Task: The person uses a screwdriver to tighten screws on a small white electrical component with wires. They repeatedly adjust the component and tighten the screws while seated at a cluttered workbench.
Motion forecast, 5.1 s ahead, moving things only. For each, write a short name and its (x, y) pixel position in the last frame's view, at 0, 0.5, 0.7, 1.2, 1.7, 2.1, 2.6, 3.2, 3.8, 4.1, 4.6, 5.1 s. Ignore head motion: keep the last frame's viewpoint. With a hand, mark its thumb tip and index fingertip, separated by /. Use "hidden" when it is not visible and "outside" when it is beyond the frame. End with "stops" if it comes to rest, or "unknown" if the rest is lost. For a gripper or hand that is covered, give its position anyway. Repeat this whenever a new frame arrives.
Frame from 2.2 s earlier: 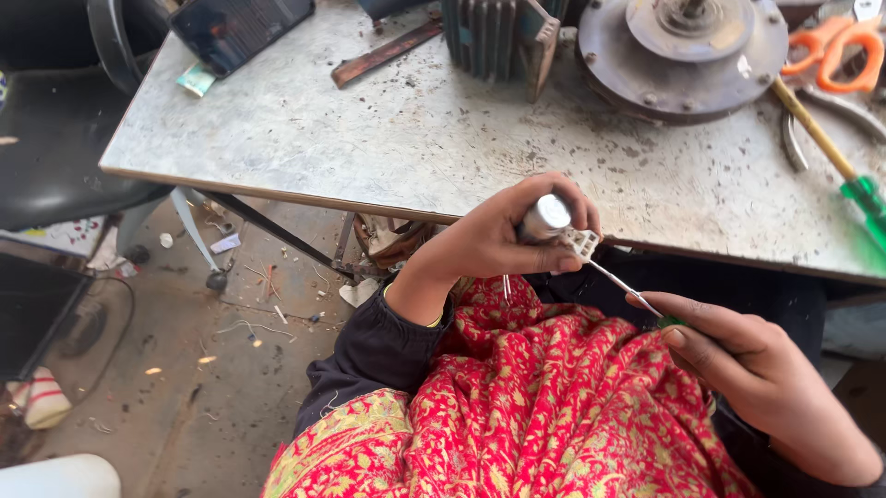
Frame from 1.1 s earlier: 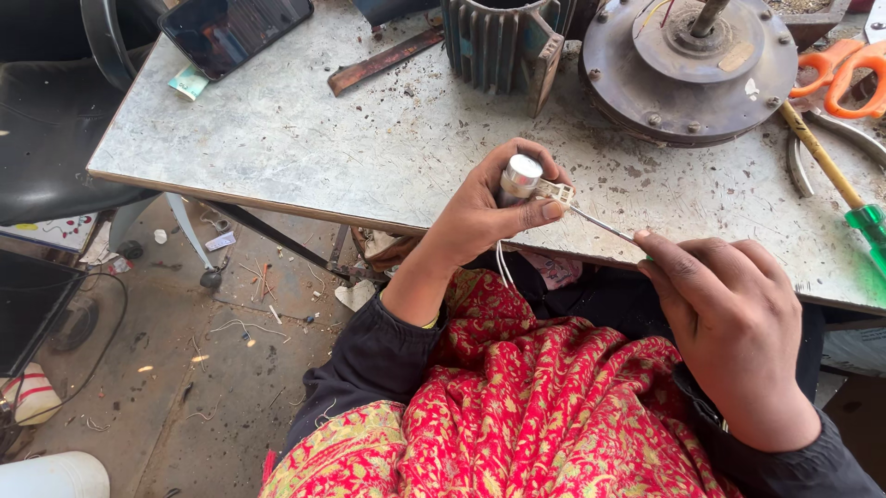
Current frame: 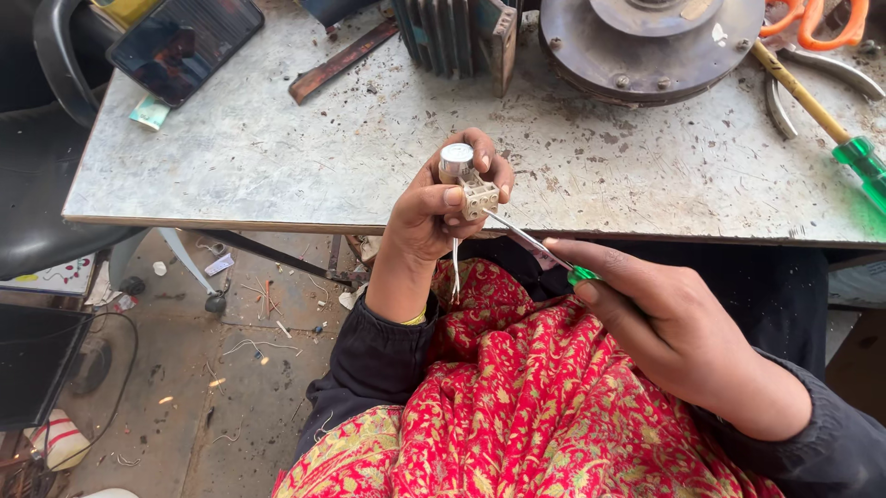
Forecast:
silver capacitor with white terminal block and wires: (465, 178) (469, 177) (470, 176) (482, 177) (489, 175) (494, 172) (495, 172) (477, 169) (477, 175) (478, 176) (487, 186) (491, 173)
small green-handled screwdriver with bare steel shaft: (563, 264) (553, 255) (554, 255) (575, 249) (584, 235) (602, 221) (609, 220) (606, 234) (591, 254) (589, 252) (601, 258) (595, 240)
left hand: (453, 188)/(479, 163) (462, 188)/(485, 164) (465, 190)/(484, 164) (497, 201)/(498, 169) (511, 202)/(509, 165) (519, 196)/(512, 162) (520, 195)/(513, 164) (493, 185)/(495, 158) (481, 187)/(490, 162) (482, 192)/(490, 166) (499, 210)/(500, 174) (513, 201)/(506, 168)
right hand: (583, 294)/(556, 240) (579, 299)/(551, 237) (580, 297)/(550, 235) (612, 300)/(579, 238) (622, 291)/(591, 230) (644, 262)/(602, 212) (630, 245)/(616, 225) (640, 267)/(620, 226) (602, 282)/(596, 242) (600, 282)/(590, 238) (614, 291)/(610, 249) (618, 296)/(605, 239)

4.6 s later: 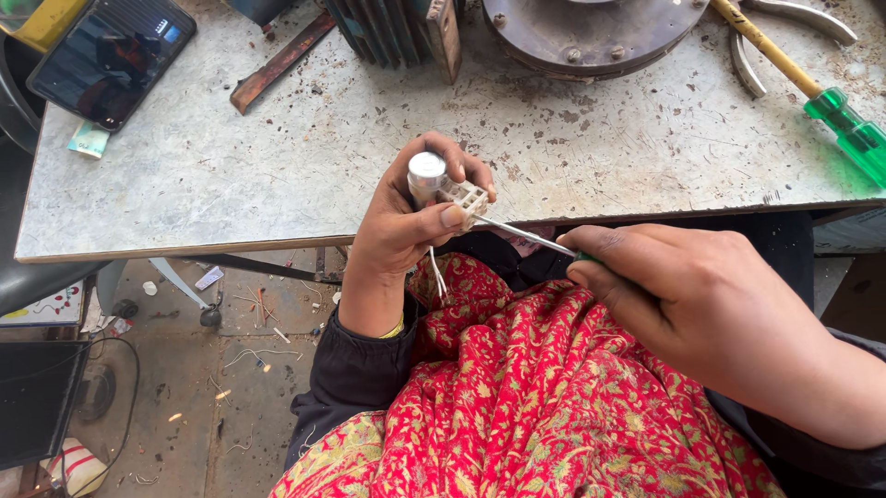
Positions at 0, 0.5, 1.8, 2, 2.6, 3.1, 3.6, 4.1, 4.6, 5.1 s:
silver capacitor with white terminal block and wires: (442, 187) (445, 172) (443, 176) (440, 179) (435, 183) (440, 189) (499, 288) (535, 352) (536, 313) (540, 311)
small green-handled screwdriver with bare steel shaft: (569, 252) (562, 232) (558, 236) (555, 242) (549, 252) (548, 261) (627, 364) (678, 389) (671, 408) (644, 399)
left hand: (456, 212)/(456, 171) (472, 199)/(462, 164) (461, 201)/(460, 166) (452, 202)/(456, 169) (438, 204)/(451, 173) (450, 217)/(449, 177) (526, 326)/(515, 288) (542, 377)/(548, 350) (548, 372)/(554, 304) (550, 367)/(552, 298)
right hand: (585, 286)/(577, 240) (593, 288)/(572, 229) (597, 271)/(565, 233) (614, 291)/(562, 238) (583, 296)/(555, 243) (580, 313)/(560, 247) (650, 403)/(638, 351) (718, 386)/(680, 371) (712, 439)/(677, 395) (683, 451)/(652, 378)

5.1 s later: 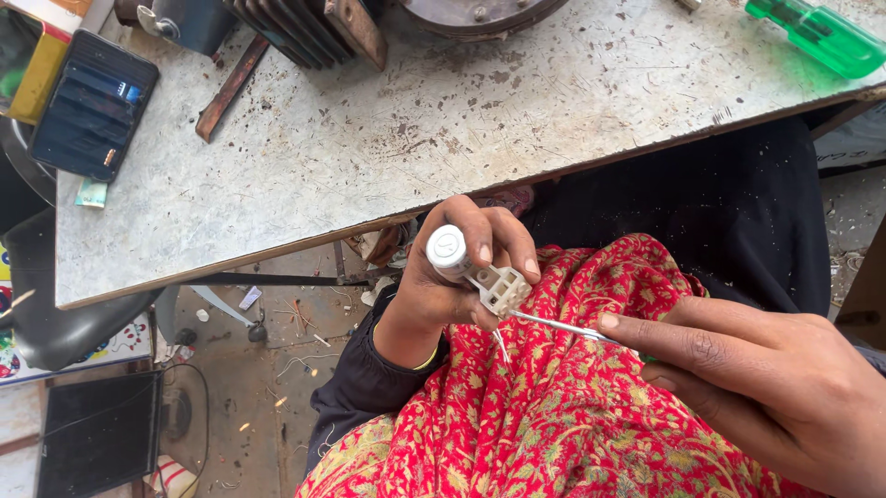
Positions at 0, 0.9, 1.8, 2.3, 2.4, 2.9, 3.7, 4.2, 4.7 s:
silver capacitor with white terminal block and wires: (471, 268) (488, 303) (497, 317) (505, 321) (505, 322) (504, 316) stops
small green-handled screwdriver with bare steel shaft: (609, 339) (611, 357) (590, 375) (604, 381) (602, 382) (605, 376) (591, 371) stops
left hand: (488, 321)/(481, 253) (519, 348)/(504, 295) (516, 345)/(507, 312) (520, 351)/(515, 316) (520, 351)/(515, 316) (514, 344)/(513, 312) (521, 344)/(515, 309) (522, 341)/(514, 309) (516, 338)/(514, 309)
right hand: (658, 386)/(611, 316) (675, 418)/(635, 346) (671, 481)/(604, 373) (667, 480)/(606, 378) (678, 470)/(611, 382) (669, 453)/(621, 348) (657, 455)/(609, 363) (647, 457)/(608, 360) (661, 462)/(602, 359)

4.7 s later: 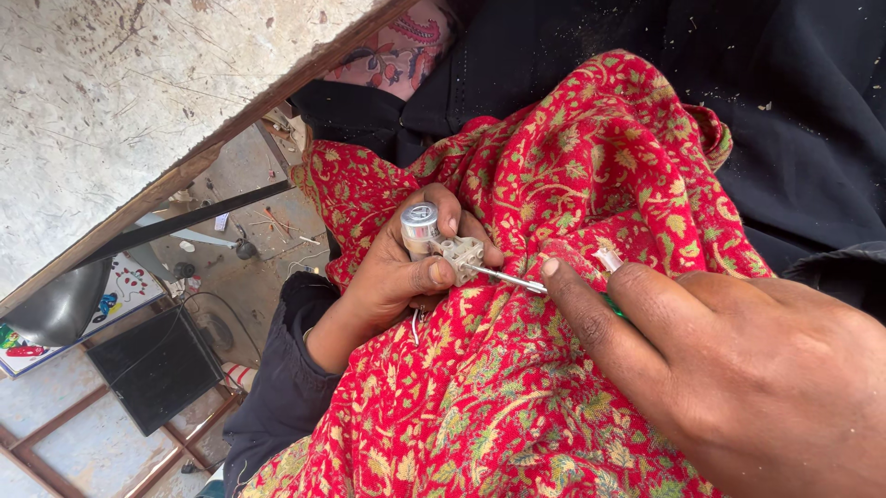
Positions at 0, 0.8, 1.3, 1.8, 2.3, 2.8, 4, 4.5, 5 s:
silver capacitor with white terminal block and wires: (435, 239) (436, 244) (434, 245) (431, 267) (431, 249) (433, 244) (417, 232) stops
small green-handled screwdriver with bare steel shaft: (550, 290) (557, 299) (560, 302) (562, 288) (558, 266) (557, 260) (549, 264) (548, 270) (537, 265)
left hand: (446, 269)/(449, 226) (456, 275)/(450, 232) (457, 277)/(447, 233) (468, 296)/(438, 255) (466, 273)/(440, 238) (466, 264)/(441, 234) (451, 260)/(429, 221) (451, 263)/(431, 224) (443, 260)/(430, 219)
right hand: (646, 383)/(560, 272) (647, 373)/(575, 276) (627, 367)/(563, 278) (638, 336)/(560, 274) (634, 319)/(558, 249) (640, 315)/(561, 251) (628, 339)/(558, 240) (628, 346)/(544, 247) (625, 347)/(545, 255)

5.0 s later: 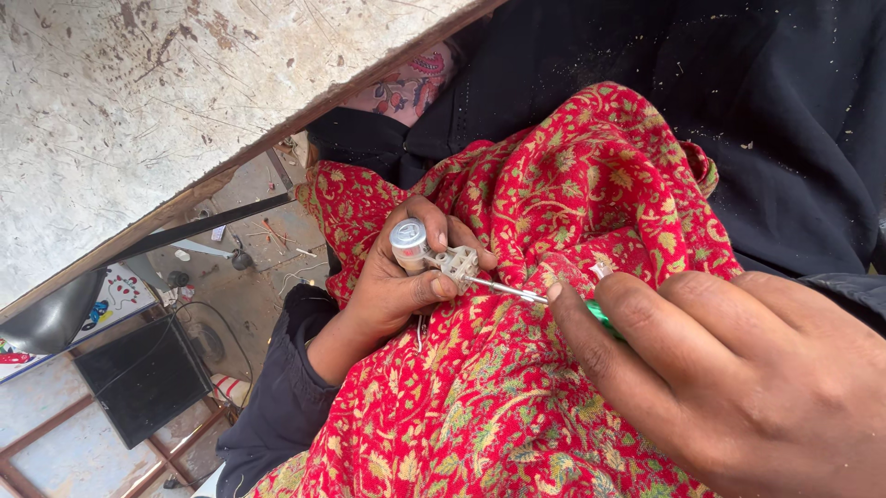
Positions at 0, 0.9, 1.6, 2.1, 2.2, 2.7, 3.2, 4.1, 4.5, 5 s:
silver capacitor with white terminal block and wires: (426, 252) (457, 245) (453, 239) (436, 224) (423, 220) (203, 196) (109, 132) (152, 134) (159, 147) (172, 114)
small green-handled screwdriver with bare steel shaft: (551, 302) (578, 261) (575, 269) (581, 259) (577, 261) (521, 215) (299, 140) (297, 192) (371, 183) (381, 182)
left hand: (450, 284)/(438, 242) (482, 266)/(471, 243) (480, 261)/(470, 237) (464, 246)/(452, 214) (453, 248)/(439, 210) (278, 239)/(221, 173) (99, 157)/(129, 95) (165, 170)/(171, 105) (217, 180)/(173, 116) (128, 130)/(160, 88)
right hand: (634, 389)/(561, 294) (632, 304)/(584, 258) (637, 318)/(585, 261) (632, 320)/(586, 244) (647, 333)/(583, 253) (549, 281)/(525, 159) (405, 216)/(269, 114) (382, 247)/(268, 174) (466, 249)/(372, 175) (440, 229)/(358, 147)

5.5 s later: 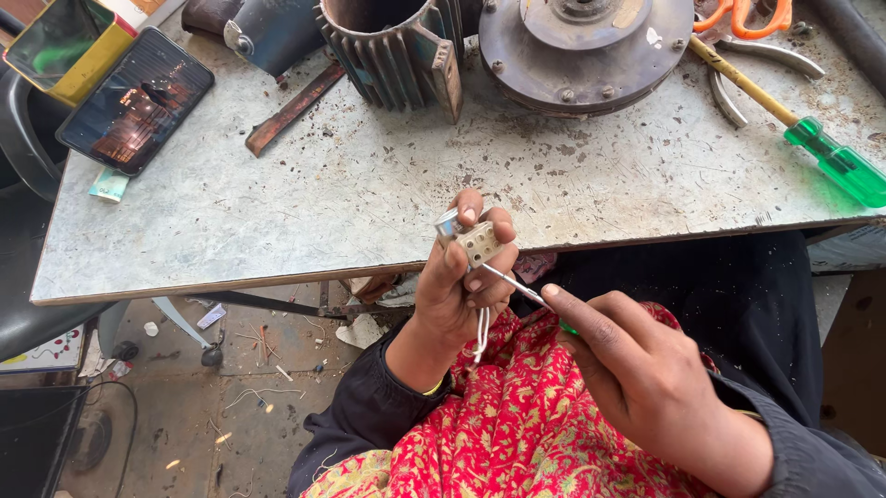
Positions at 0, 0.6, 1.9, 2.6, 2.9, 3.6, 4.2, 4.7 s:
silver capacitor with white terminal block and wires: (467, 239) (461, 272) (465, 275) (452, 281) (466, 278) (483, 303) (526, 281) (533, 250)
small green-handled screwdriver with bare steel shaft: (550, 307) (546, 344) (552, 343) (570, 351) (563, 345) (567, 352) (615, 334) (625, 308)
left hand: (448, 246)/(465, 222) (454, 307)/(462, 255) (460, 313)/(471, 267) (443, 319)/(454, 269) (457, 318)/(465, 268) (496, 357)/(512, 293) (575, 320)/(535, 242) (555, 267)/(536, 227)
right hand: (569, 343)/(553, 289) (567, 366)/(537, 326) (570, 368)/(546, 331) (586, 386)/(572, 330) (578, 380)/(564, 326) (580, 376)/(572, 335) (614, 364)/(612, 315) (636, 338)/(633, 296)

